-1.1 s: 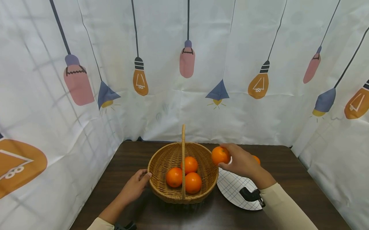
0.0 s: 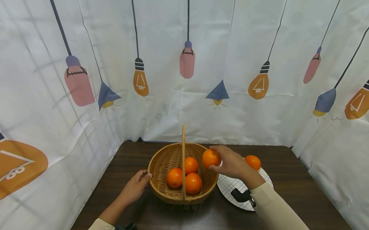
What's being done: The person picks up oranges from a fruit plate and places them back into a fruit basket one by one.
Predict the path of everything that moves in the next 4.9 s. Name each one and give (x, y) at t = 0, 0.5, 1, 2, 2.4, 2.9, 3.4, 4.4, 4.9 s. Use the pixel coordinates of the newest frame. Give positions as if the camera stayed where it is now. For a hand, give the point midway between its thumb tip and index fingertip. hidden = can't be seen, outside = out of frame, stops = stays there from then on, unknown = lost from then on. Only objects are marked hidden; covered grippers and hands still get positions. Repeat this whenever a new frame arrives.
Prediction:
orange: (211, 159) (204, 168) (199, 170) stops
right hand: (205, 159) (203, 160) (211, 162) (228, 165) (234, 166) (240, 166) (245, 167) (248, 164) (247, 164)

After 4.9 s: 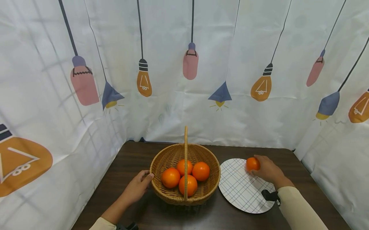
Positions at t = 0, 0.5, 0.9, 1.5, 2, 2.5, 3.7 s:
orange: (253, 165) (253, 165) (251, 167) (245, 166) (240, 163) (236, 162) (218, 164)
right hand: (249, 166) (250, 167) (248, 169) (242, 168) (237, 165) (233, 164) (215, 165)

